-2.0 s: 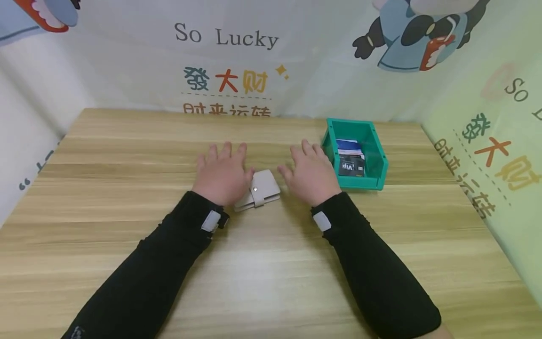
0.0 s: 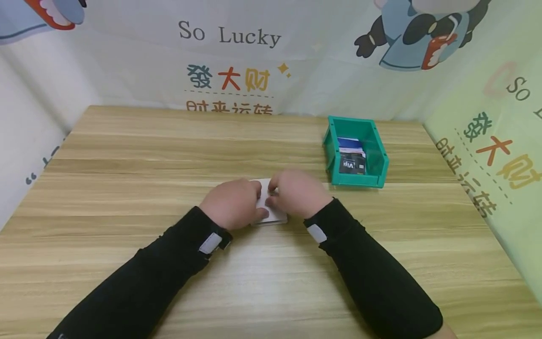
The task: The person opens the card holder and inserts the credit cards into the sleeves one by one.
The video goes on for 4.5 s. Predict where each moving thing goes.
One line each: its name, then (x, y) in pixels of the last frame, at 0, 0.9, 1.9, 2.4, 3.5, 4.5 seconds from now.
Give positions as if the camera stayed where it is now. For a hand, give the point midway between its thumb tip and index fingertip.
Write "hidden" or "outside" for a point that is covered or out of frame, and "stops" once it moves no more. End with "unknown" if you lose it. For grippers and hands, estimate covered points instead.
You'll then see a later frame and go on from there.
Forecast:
left hand: (257, 204) (262, 199) (263, 198) (262, 197) (263, 198) (277, 209)
right hand: (263, 194) (263, 198) (263, 195) (261, 194) (282, 197) (282, 198)

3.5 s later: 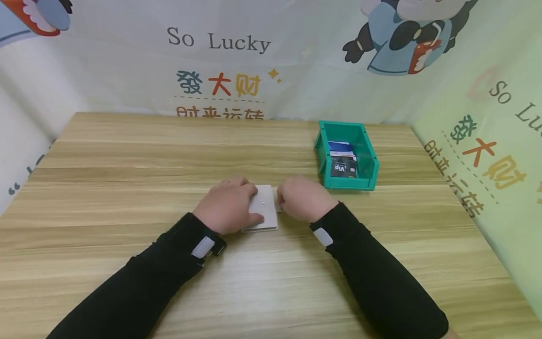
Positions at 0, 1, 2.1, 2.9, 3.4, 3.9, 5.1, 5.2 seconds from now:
white card holder: (259, 207) (261, 206) (262, 206) (254, 207) stops
left hand: (255, 203) (270, 214) (267, 211) (238, 191) (227, 189) (224, 194) (246, 207) (246, 207)

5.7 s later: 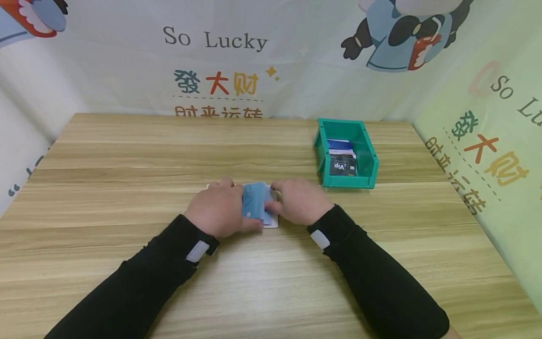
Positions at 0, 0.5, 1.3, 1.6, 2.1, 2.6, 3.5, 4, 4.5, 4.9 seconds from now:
left hand: (247, 206) (250, 191) (227, 191) (230, 199) (247, 206) (248, 201) (229, 195) (226, 197) (246, 207) (244, 206)

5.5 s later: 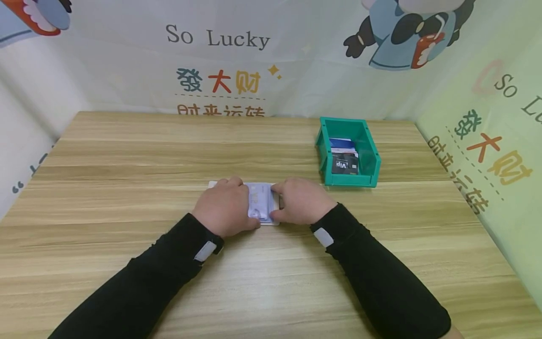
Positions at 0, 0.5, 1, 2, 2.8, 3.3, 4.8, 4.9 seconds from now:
black VIP card: (346, 164) (346, 164) (346, 164) (346, 164) (339, 162) (337, 162) (308, 150) (297, 154)
left hand: (245, 209) (247, 208) (250, 180) (227, 192) (234, 196) (234, 196) (241, 173) (245, 170)
right hand: (265, 200) (257, 198) (254, 202) (274, 189) (329, 156) (329, 156) (308, 140) (298, 145)

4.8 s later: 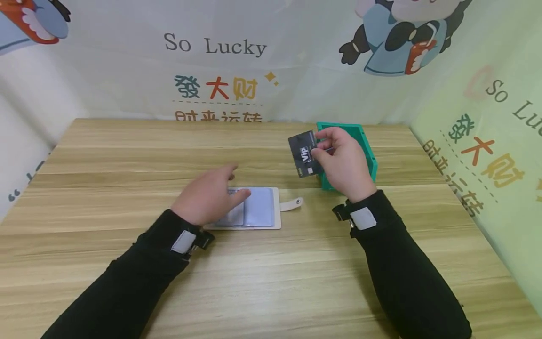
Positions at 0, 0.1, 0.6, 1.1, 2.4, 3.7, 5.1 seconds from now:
black VIP card: (306, 154) (295, 158) (262, 180) (237, 187) (239, 203) (252, 205) (259, 205)
left hand: (239, 178) (243, 175) (248, 169) (230, 172) (233, 187) (239, 193) (244, 194)
right hand: (305, 145) (295, 149) (266, 171) (259, 197) (261, 207) (261, 209) (260, 199)

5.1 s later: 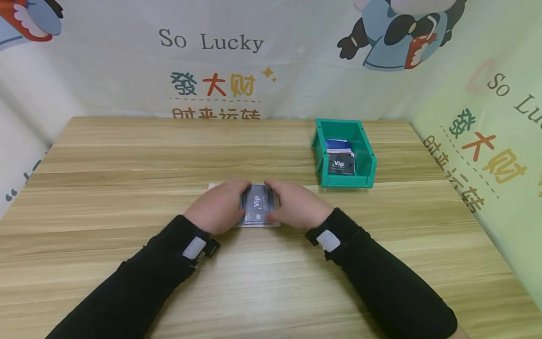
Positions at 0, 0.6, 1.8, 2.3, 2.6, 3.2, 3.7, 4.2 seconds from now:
black VIP card: (257, 203) (256, 202) (234, 198) (228, 204) (229, 203) (233, 205) stops
left hand: (242, 193) (243, 195) (229, 182) (222, 190) (226, 195) (232, 200) stops
right hand: (258, 197) (258, 193) (252, 198) (271, 191) (315, 156) (327, 158) stops

